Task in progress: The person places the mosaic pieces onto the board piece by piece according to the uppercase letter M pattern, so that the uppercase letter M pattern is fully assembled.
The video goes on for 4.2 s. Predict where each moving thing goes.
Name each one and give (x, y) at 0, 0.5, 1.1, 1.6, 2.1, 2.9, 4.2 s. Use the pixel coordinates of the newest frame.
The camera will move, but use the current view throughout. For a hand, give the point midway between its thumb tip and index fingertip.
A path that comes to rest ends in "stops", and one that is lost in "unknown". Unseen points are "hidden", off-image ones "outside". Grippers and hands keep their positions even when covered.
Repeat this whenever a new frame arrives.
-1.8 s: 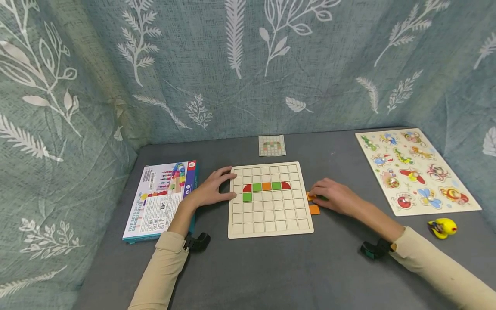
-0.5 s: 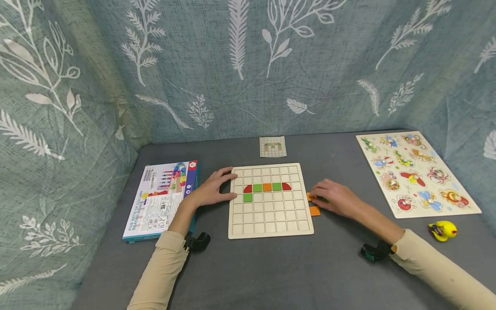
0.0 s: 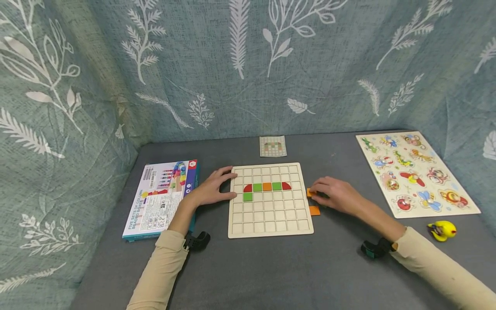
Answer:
orange square tile: (310, 193) (307, 194) (301, 195) (295, 195) (287, 196) (274, 196) (256, 203)
right hand: (299, 195) (296, 196) (290, 198) (285, 197) (278, 197) (264, 197) (247, 204)

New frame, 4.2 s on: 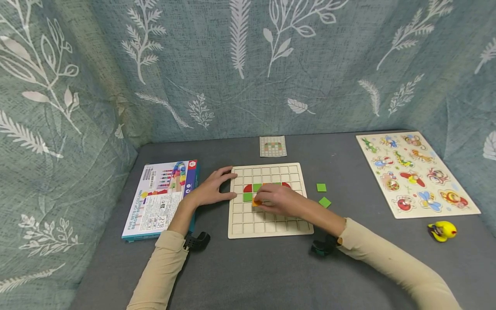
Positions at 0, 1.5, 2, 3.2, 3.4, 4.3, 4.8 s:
right hand: (247, 205) (237, 209) (237, 209) (279, 192) (281, 190) (293, 180) (301, 181)

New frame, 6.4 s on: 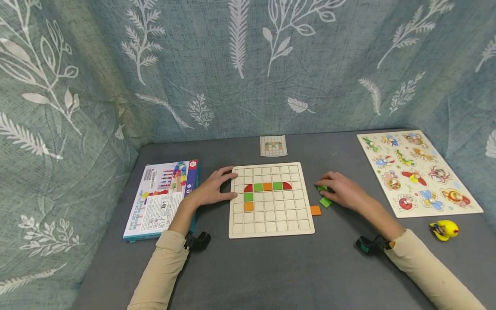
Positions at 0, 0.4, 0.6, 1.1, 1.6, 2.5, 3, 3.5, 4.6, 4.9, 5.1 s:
green square tile: (322, 188) (322, 188) (321, 188) (322, 188) (321, 188) (318, 185) (316, 185) (311, 186) (301, 192) (297, 194) (294, 195)
right hand: (306, 188) (306, 188) (306, 189) (306, 189) (306, 189) (302, 187) (300, 186) (297, 186) (288, 193) (284, 195) (281, 196)

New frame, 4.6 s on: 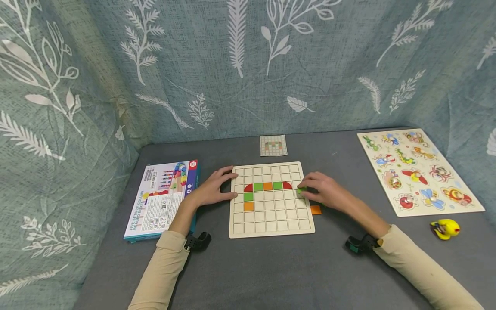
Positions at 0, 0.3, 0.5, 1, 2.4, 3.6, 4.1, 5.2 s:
green square tile: (301, 191) (297, 193) (294, 194) (290, 194) stops
right hand: (288, 192) (284, 194) (281, 195) (276, 195) (274, 196) (300, 202) (304, 210) (304, 213)

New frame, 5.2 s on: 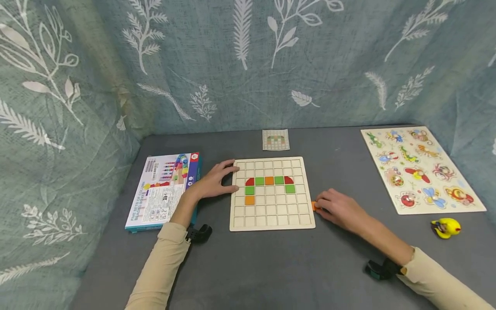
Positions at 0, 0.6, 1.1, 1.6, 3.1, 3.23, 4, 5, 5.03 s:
orange square tile: (315, 205) (315, 205) (315, 206) (315, 205) (313, 202) (312, 201) (305, 199) (297, 199) (296, 199)
right hand: (305, 209) (305, 208) (305, 208) (305, 208) (300, 202) (299, 201) (291, 200) (284, 200) (284, 200)

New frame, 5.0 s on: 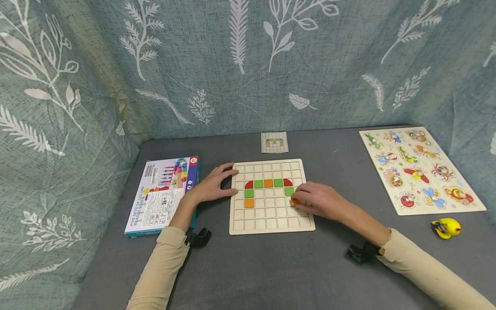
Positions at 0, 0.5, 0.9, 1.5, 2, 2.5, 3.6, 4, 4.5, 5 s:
right hand: (283, 203) (280, 203) (279, 203) (278, 203) (278, 202) (299, 198) (309, 197) stops

